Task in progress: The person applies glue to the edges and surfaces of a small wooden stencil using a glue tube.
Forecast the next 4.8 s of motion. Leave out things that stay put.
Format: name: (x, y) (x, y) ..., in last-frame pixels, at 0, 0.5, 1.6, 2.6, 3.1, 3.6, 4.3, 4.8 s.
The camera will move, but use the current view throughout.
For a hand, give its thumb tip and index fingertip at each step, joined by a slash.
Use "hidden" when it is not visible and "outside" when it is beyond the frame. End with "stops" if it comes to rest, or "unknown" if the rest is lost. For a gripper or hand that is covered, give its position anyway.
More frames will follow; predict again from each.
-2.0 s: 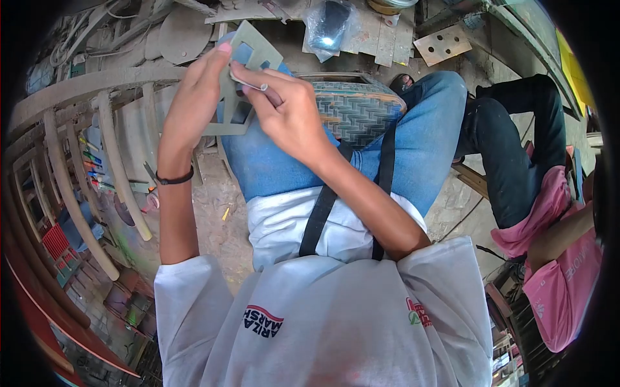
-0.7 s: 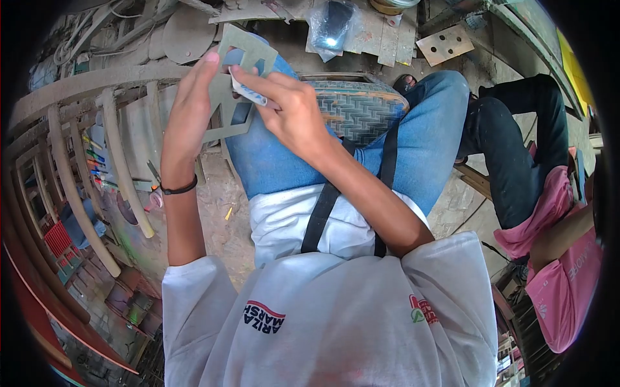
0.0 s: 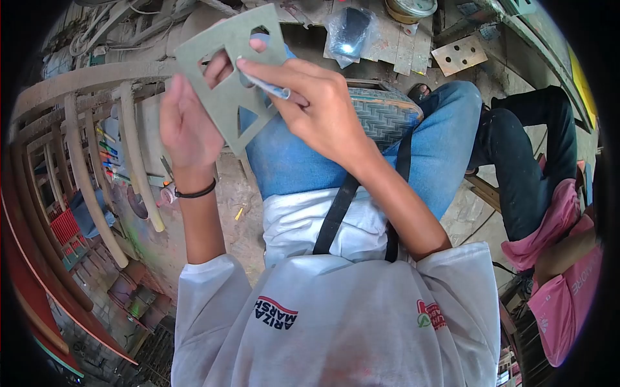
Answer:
green wooden stencil with shape cutouts: (237, 75) (233, 92) (229, 78) (221, 75) (212, 94) (209, 104) (223, 95) (222, 125)
small tube-like roll of sandpaper: (271, 88) (260, 117) (270, 109) (247, 126) (253, 135) (266, 115) (276, 117) (277, 123)
left hand: (163, 73)/(221, 31) (175, 92)/(204, 58) (197, 61)/(236, 46) (183, 55)/(220, 44) (167, 95)/(202, 70) (173, 103)/(189, 87) (195, 92)/(210, 67) (144, 150)/(179, 100)
right hand: (280, 94)/(245, 65) (277, 124)/(243, 102) (276, 117)/(250, 97) (251, 131)/(227, 122) (261, 140)/(236, 129) (279, 118)/(249, 104) (282, 120)/(260, 112) (288, 127)/(265, 113)

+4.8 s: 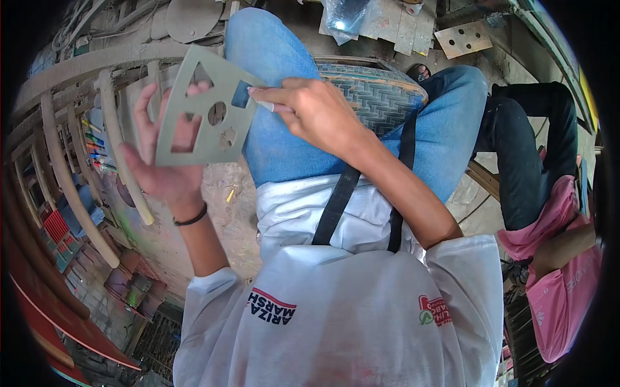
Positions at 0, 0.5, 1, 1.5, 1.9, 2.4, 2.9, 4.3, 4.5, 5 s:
green wooden stencil with shape cutouts: (207, 110) (213, 125) (213, 125) (214, 126) (213, 127) (223, 105) (206, 78) (225, 40) (224, 41) (216, 51)
small tube-like roll of sandpaper: (271, 104) (262, 118) (260, 117) (263, 111) (261, 114) (311, 89) (282, 104) (266, 83) (269, 81) (259, 103)
left hand: (119, 148)/(157, 84) (184, 114)/(192, 98) (185, 109)/(193, 95) (189, 110)/(195, 96) (190, 110)/(199, 100) (199, 142)/(230, 120) (142, 95)/(143, 66) outside outside (182, 27)/(195, 6)
right hand: (283, 108)/(257, 94) (256, 129)/(239, 117) (254, 127)/(242, 116) (257, 120)/(246, 112) (254, 123)/(243, 114) (302, 102)/(282, 82) (287, 107)/(264, 95) (266, 84)/(232, 68) (267, 83)/(234, 67) (275, 103)/(237, 89)

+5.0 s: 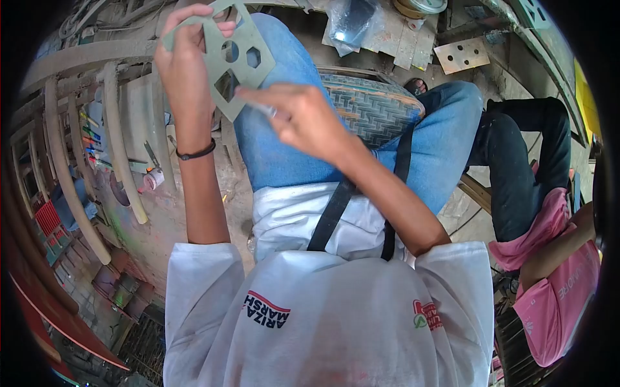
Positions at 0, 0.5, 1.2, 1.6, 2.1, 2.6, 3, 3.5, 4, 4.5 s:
green wooden stencil with shape cutouts: (226, 54) (216, 74) (225, 72) (222, 70) (248, 100) (251, 117) (260, 117) (263, 115) (262, 117) (270, 118)
small tube-like roll of sandpaper: (263, 108) (259, 131) (260, 129) (265, 121) (247, 145) (269, 133) (272, 132) (278, 138) (278, 142) (288, 146)
left hand: (195, 26)/(210, 7) (169, 69)/(187, 49) (164, 68)/(193, 43) (162, 62)/(192, 38) (238, 40)/(260, 49) (270, 49)/(290, 66) (285, 45)/(297, 66) (290, 47)/(299, 66) stops
right hand: (279, 110)/(242, 93) (262, 134)/(241, 122) (256, 135)/(239, 121) (262, 130)/(244, 116) (274, 139)/(220, 126) (296, 127)/(241, 124) (300, 130)/(252, 123) (299, 138)/(256, 127) (302, 135)/(258, 130) (304, 150)/(257, 138)

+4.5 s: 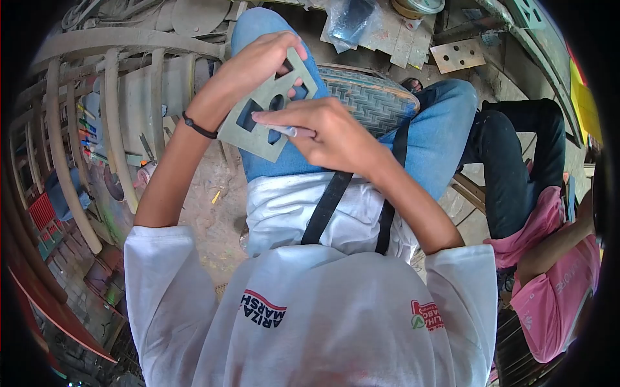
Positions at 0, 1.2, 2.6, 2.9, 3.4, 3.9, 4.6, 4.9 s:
green wooden stencil with shape cutouts: (268, 104) (264, 102) (273, 100) (286, 94) (253, 79) (233, 69) (244, 75) (255, 87)
small tube-like roll of sandpaper: (286, 130) (267, 152) (281, 122) (278, 117) (282, 102) (318, 99) (334, 80) (349, 79)
left hand: (293, 39)/(299, 58) (283, 37)/(294, 55) (279, 41)/(295, 56) (260, 37)/(283, 43) (196, 50)/(224, 39) (175, 45)/(205, 30) (203, 55)/(224, 50) (217, 51)/(231, 56)
right hand: (302, 135)/(255, 119) (293, 143)/(253, 120) (299, 124)/(256, 111) (299, 136)/(262, 112) (295, 123)/(283, 83) (309, 107)/(293, 84) (312, 85)/(303, 64) (330, 82)/(324, 60)

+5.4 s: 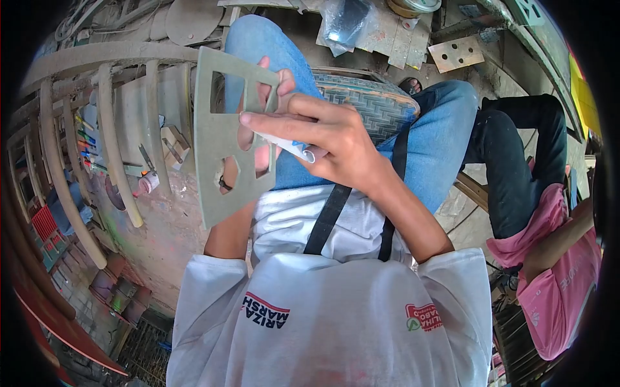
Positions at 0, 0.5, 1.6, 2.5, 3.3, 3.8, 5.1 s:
green wooden stencil with shape cutouts: (238, 134) (258, 138) (283, 103) (270, 104) (256, 96) (256, 89) (223, 99)
small tube-like roll of sandpaper: (289, 146) (297, 136) (283, 141) (302, 121) (286, 91) (262, 160) (287, 89)
left hand: (262, 90)/(268, 65) (263, 64)/(279, 90) (245, 52)/(260, 64) (221, 62)/(245, 65) (199, 78)/(215, 78) (203, 60)/(218, 61) (228, 32)/(219, 38)
right hand: (287, 145)/(253, 119) (325, 128)/(270, 101) (307, 147)/(266, 114) (308, 116)/(285, 87) (301, 115)/(282, 68) (275, 170)/(251, 135) (308, 104)/(266, 79)

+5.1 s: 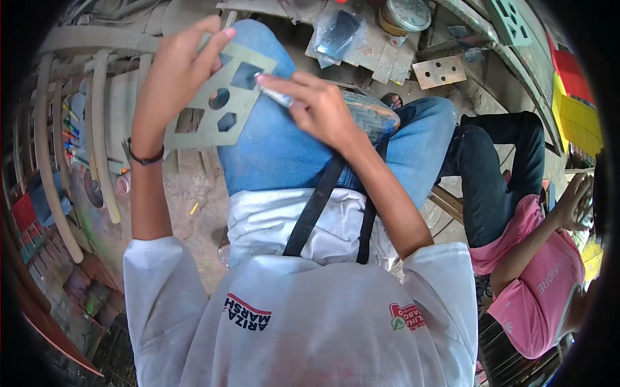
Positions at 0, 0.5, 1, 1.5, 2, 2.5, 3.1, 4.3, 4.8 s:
green wooden stencil with shape cutouts: (215, 99) (225, 98) (273, 171) (258, 178) (264, 177) (285, 176) (337, 69) hidden hidden
small tube-like roll of sandpaper: (275, 95) (299, 89) (322, 149) (313, 168) (288, 172) (331, 131) (482, 161) hidden hidden
left hand: (229, 35)/(218, 39) (253, 35)/(244, 34) (290, 213)/(248, 178) (270, 233)/(255, 210) (276, 229)/(259, 204) (281, 212)/(288, 175) unknown
right hand: (293, 111)/(256, 84) (305, 98)/(279, 68) (328, 154)/(295, 143) (323, 173)/(300, 170) (309, 179)/(283, 165) (335, 142)/(316, 124) (468, 168)/(497, 119) unknown

